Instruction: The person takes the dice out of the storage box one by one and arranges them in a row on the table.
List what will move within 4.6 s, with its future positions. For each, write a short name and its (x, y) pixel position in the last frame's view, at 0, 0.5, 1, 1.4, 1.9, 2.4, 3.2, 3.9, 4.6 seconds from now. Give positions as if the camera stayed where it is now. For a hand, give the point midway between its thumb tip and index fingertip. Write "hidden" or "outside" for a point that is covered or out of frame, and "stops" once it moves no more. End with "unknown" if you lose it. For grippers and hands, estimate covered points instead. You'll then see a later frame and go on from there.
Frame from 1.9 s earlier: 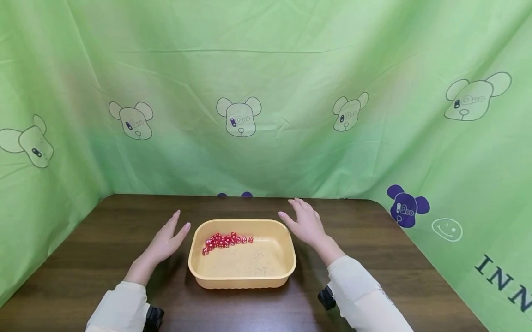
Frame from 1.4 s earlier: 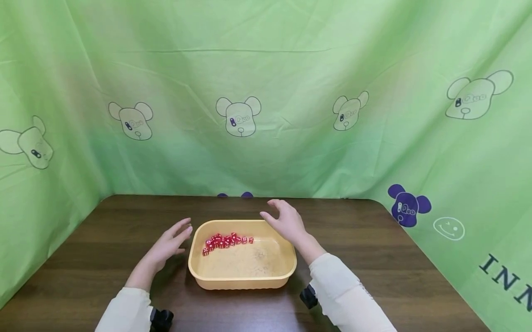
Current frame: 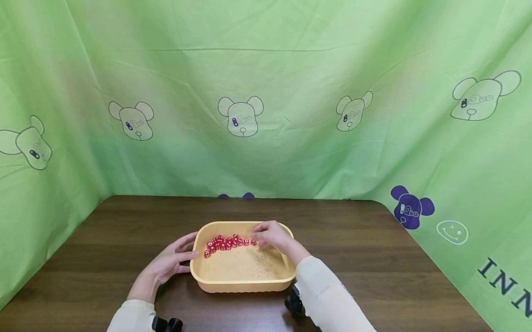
red die: (254, 243) (254, 243) (252, 243) (252, 243) (252, 244) (252, 244) (253, 233) (275, 224) (302, 231)
right hand: (266, 235) (266, 238) (265, 242) (266, 245) (267, 249) (265, 247) (266, 234) (288, 225) (316, 233)

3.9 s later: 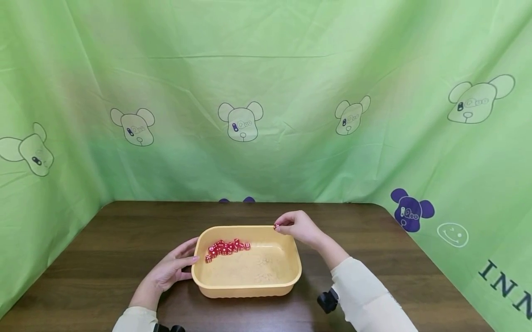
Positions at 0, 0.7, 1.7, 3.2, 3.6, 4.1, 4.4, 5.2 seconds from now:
red die: (276, 227) (302, 234) (304, 263) (303, 266) (303, 265) (303, 265) (303, 265) hidden
right hand: (289, 229) (317, 236) (317, 263) (317, 264) (324, 248) (315, 229) (300, 222) (265, 232)

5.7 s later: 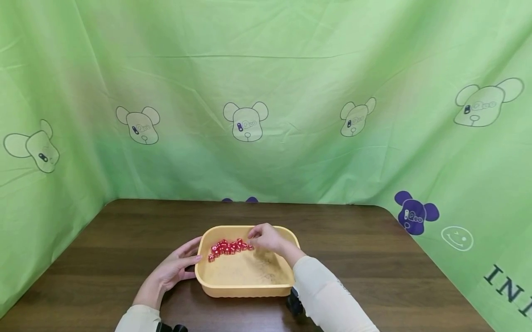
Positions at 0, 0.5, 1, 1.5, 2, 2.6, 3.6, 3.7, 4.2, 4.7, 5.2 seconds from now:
red die: (250, 247) (250, 247) (250, 246) (251, 247) (251, 247) (252, 245) (283, 228) (289, 228) (309, 240) (313, 258) (311, 266)
right hand: (262, 241) (262, 245) (264, 249) (264, 250) (265, 252) (264, 246) (296, 230) (302, 230) (323, 241) (326, 259) (325, 267)

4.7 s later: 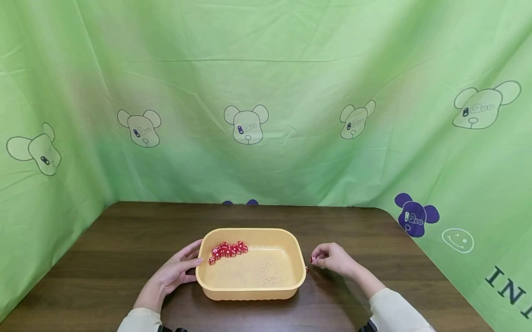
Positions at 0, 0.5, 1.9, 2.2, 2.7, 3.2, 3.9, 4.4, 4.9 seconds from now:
right hand: (327, 261) (326, 269) (326, 249) (324, 234) (303, 222) (278, 226) (264, 238) (260, 243) (258, 247)

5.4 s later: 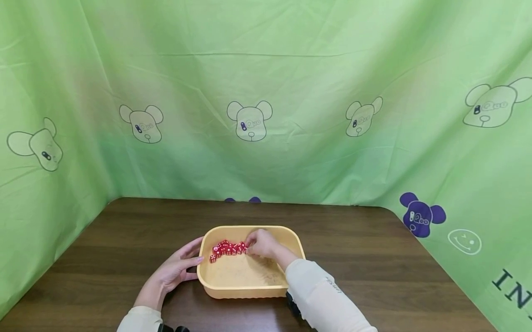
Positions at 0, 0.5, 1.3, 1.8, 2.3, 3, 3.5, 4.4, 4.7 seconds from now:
red die: (248, 247) (248, 246) (247, 243) (259, 234) (277, 229) (306, 232) (316, 249) (320, 268) (319, 268)
right hand: (260, 250) (261, 252) (263, 245) (273, 236) (291, 231) (321, 235) (332, 251) (337, 269) (334, 269)

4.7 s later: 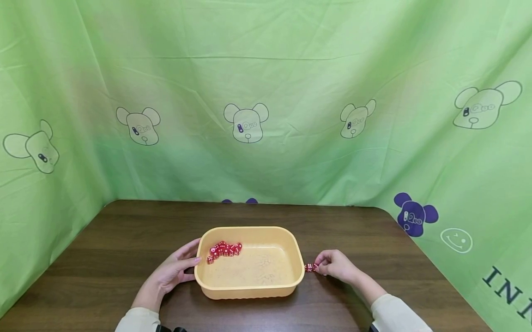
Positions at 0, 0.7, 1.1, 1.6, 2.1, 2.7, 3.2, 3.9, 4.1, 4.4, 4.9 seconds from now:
right hand: (331, 269) (331, 262) (331, 251) (319, 232) (299, 224) (276, 223) (258, 230) (247, 243) (248, 246) (250, 250) (251, 252)

